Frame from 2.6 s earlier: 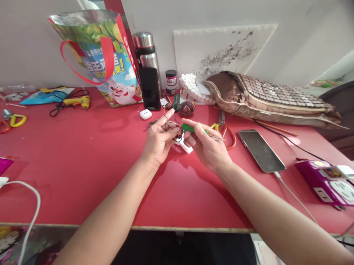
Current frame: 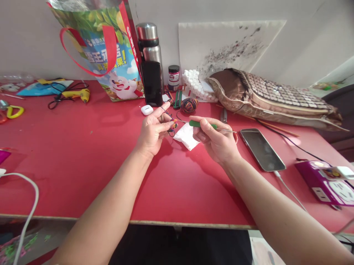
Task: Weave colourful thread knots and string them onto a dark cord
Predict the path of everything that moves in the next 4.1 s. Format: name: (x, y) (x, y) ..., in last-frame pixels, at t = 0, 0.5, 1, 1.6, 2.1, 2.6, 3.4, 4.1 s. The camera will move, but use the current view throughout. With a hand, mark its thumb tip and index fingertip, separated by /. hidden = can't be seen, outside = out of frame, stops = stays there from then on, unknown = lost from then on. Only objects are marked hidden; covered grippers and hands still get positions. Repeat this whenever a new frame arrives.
green-handled crochet hook: (199, 124) (198, 126) (195, 130) (199, 125) (201, 123) (201, 123) (199, 125) (206, 125)
multicoloured woven thread knot: (173, 127) (168, 127) (165, 129) (180, 128) (181, 127) (183, 128) (183, 130) (174, 135)
left hand: (178, 122)/(173, 102) (171, 123)/(172, 105) (167, 125)/(176, 110) (182, 124)/(183, 107) (185, 123)/(180, 106) (186, 126)/(180, 104) (186, 127)/(186, 109) (180, 130)/(185, 107)
right hand: (201, 120)/(193, 118) (200, 121)/(192, 120) (198, 124)/(189, 124) (201, 117)/(193, 119) (201, 114)/(193, 117) (202, 115)/(193, 116) (204, 117)/(191, 119) (211, 115)/(198, 120)

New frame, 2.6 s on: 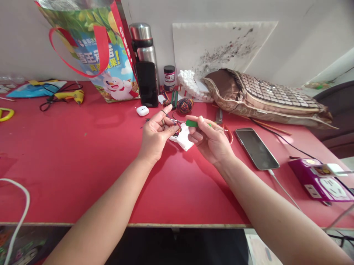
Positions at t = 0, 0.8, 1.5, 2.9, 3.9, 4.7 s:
multicoloured woven thread knot: (178, 130) (178, 132) (169, 137) (183, 129) (181, 131) (183, 133)
left hand: (181, 127)/(174, 105) (181, 129)/(181, 110) (174, 132)/(179, 109) (186, 132)/(184, 107) (187, 131)/(186, 115) (189, 129)/(187, 128)
right hand: (196, 116)/(187, 118) (197, 118)/(185, 121) (204, 117)/(192, 122) (200, 111)/(191, 118) (196, 117)/(189, 121) (198, 113)/(189, 120)

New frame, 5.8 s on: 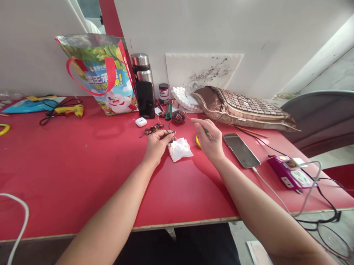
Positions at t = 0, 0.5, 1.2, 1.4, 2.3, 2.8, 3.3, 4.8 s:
green-handled crochet hook: (205, 130) (191, 139) stops
multicoloured woven thread knot: (171, 137) (167, 137) (177, 141) (179, 140) (181, 141) (179, 139) (176, 139) (181, 146)
left hand: (179, 132)/(175, 135) (173, 131)/(169, 131) (181, 139)/(180, 138) (183, 140)/(180, 139) (184, 141)/(181, 139) (180, 140)/(179, 138) (179, 140)/(177, 138) (186, 147)/(181, 144)
right hand: (196, 124)/(190, 123) (200, 137)/(187, 129) (180, 137)/(176, 139) (181, 137)/(179, 140) (188, 135)/(188, 136) (183, 140)/(179, 138) (180, 139)/(178, 138) (186, 138)/(186, 139)

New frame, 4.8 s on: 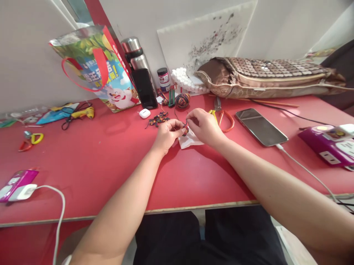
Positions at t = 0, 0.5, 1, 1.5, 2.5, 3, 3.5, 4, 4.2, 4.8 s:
multicoloured woven thread knot: (185, 130) (185, 129) (181, 120) (188, 118) (175, 122) (177, 124) (181, 119) (181, 120) stops
left hand: (190, 130)/(184, 128) (189, 130)/(184, 128) (182, 118)/(178, 117) (186, 118)/(180, 112) (180, 120)/(173, 117) (176, 121)/(180, 113) (183, 123)/(180, 113) (184, 121)/(178, 113) (183, 119)/(179, 114) (187, 125)/(183, 115)
right hand: (190, 121)/(190, 121) (193, 117)/(191, 118) (188, 107)/(191, 116) (188, 119)/(183, 116) (177, 122)/(188, 132) (180, 127)/(189, 135) (187, 116)/(185, 118) (184, 120)/(181, 120) (186, 118)/(185, 121) (188, 119)/(184, 122)

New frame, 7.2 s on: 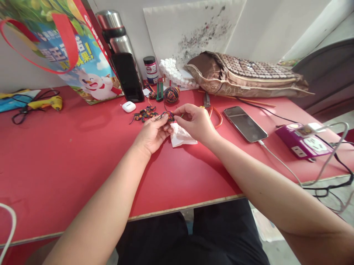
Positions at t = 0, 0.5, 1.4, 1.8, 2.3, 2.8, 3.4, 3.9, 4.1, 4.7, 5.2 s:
multicoloured woven thread knot: (170, 117) (172, 116) (171, 116) (166, 115) (170, 117) (169, 120) (176, 123) (183, 126) (183, 123) stops
left hand: (173, 112)/(168, 118) (179, 115)/(170, 118) (176, 114)/(167, 120) (167, 112)/(162, 115) (178, 114)/(173, 115) (178, 118)/(173, 117) (180, 118)/(176, 115) (186, 125)/(181, 125) (186, 125)/(179, 123) (187, 127)/(180, 123) (184, 121)/(181, 118)
right hand: (175, 118)/(173, 117) (176, 117)/(177, 118) (174, 115)/(178, 118) (176, 124)/(179, 124) (172, 114)/(176, 117) (176, 112)/(180, 116) (183, 116)/(187, 116) (182, 108)/(187, 111) (182, 108)/(188, 113) (181, 106)/(192, 109) (195, 105)/(198, 98)

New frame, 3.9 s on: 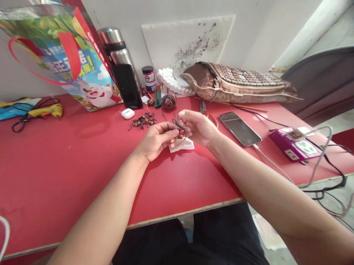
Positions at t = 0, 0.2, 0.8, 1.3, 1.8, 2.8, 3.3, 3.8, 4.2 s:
multicoloured woven thread knot: (181, 132) (180, 129) (180, 130) (179, 129) (171, 124) (181, 134) (184, 139) (171, 125) (174, 128)
left hand: (183, 132)/(179, 131) (183, 132)/(177, 129) (184, 133)/(178, 129) (182, 127)/(178, 124) (172, 123)/(169, 120) (186, 137)/(180, 134) (189, 138)/(182, 136) (174, 125)/(170, 123) (177, 129)/(175, 126)
right hand: (179, 115)/(184, 118) (180, 116)/(185, 120) (178, 113)/(189, 115) (192, 112)/(194, 105) (171, 131)/(168, 124) (179, 118)/(173, 117) (184, 116)/(181, 112) (170, 125)/(181, 134) (174, 122)/(189, 126)

